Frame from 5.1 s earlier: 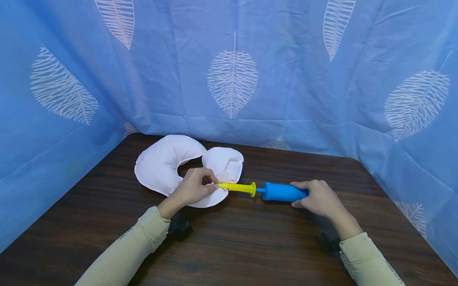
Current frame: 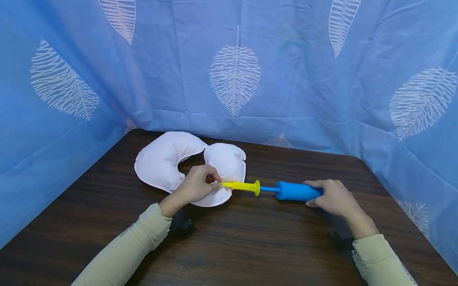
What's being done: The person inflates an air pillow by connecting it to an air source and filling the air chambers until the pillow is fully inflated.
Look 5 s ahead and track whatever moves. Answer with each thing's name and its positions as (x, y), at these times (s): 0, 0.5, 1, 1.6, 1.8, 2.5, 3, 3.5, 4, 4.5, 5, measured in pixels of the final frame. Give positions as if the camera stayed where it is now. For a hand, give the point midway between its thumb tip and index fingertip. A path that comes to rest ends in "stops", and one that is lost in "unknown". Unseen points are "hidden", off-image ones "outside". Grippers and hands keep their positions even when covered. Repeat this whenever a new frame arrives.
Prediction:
blue and yellow hand pump: (284, 191) (265, 190) (278, 190) (293, 192) (282, 190) (267, 190) (297, 192) (295, 191) (294, 191) (295, 191) (268, 192)
right hand: (310, 192) (289, 192) (304, 193) (319, 193) (306, 192) (294, 192) (324, 192) (323, 192) (322, 192) (321, 193) (294, 195)

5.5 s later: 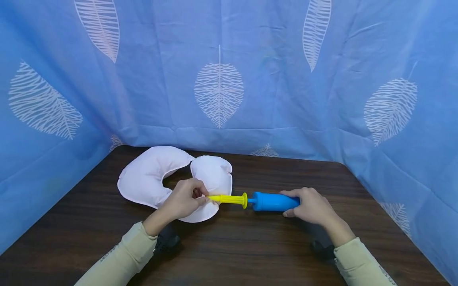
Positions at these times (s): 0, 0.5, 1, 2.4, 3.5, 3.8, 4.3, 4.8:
blue and yellow hand pump: (261, 202) (288, 200) (261, 201) (284, 201) (265, 202) (280, 201) (273, 201) (257, 201)
right hand: (287, 203) (312, 201) (287, 202) (308, 201) (290, 203) (306, 202) (296, 201) (283, 203)

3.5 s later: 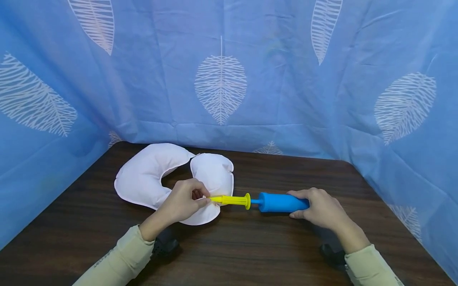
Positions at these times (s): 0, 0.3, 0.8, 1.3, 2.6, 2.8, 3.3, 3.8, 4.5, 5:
blue and yellow hand pump: (268, 203) (284, 202) (276, 202) (259, 202) (263, 201) (284, 202) (258, 199) (288, 202) (275, 199) (266, 199)
right hand: (294, 204) (311, 203) (300, 203) (287, 204) (291, 203) (309, 203) (284, 202) (312, 203) (302, 202) (293, 201)

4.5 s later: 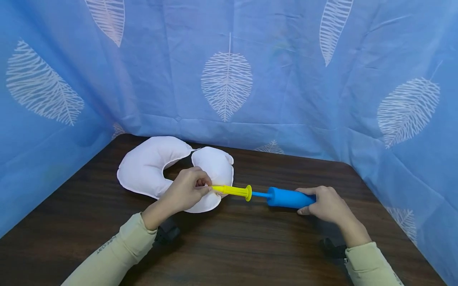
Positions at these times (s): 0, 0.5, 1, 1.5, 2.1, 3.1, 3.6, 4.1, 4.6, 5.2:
blue and yellow hand pump: (276, 197) (267, 196) (278, 198) (265, 196) (287, 198) (259, 194) (257, 193) (259, 194) (260, 195) (264, 194)
left hand: (215, 189) (214, 188) (215, 189) (214, 188) (216, 188) (216, 189) (216, 189) (218, 191) (219, 195) (223, 196)
right hand: (302, 200) (293, 199) (304, 201) (291, 199) (313, 201) (261, 196) (250, 194) (249, 194) (251, 196) (255, 196)

